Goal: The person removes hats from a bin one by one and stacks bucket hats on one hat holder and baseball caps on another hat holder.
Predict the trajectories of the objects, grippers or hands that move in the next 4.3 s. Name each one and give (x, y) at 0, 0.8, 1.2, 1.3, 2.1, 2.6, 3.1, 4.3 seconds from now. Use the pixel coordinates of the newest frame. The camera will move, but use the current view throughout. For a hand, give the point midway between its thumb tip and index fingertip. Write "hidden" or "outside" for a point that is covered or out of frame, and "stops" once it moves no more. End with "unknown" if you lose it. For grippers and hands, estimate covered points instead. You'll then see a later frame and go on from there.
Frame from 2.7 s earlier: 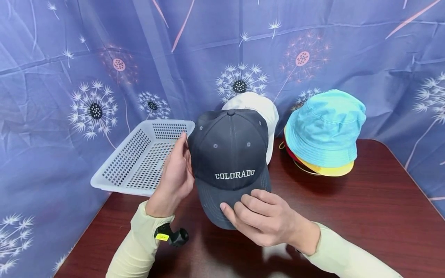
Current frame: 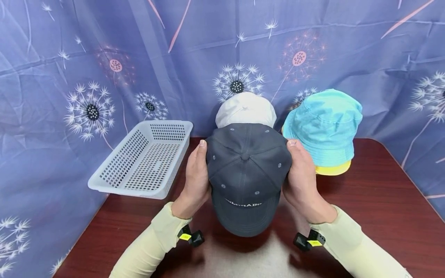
dark gray Colorado baseball cap: (246, 176) (249, 158) (246, 136) (245, 132) (243, 116) (246, 119) (246, 122) (247, 128)
left hand: (215, 140) (218, 128) (216, 106) (215, 101) (217, 96) (219, 100) (220, 106) (223, 114)
right hand: (288, 144) (287, 124) (283, 103) (282, 98) (275, 87) (278, 93) (276, 100) (274, 110)

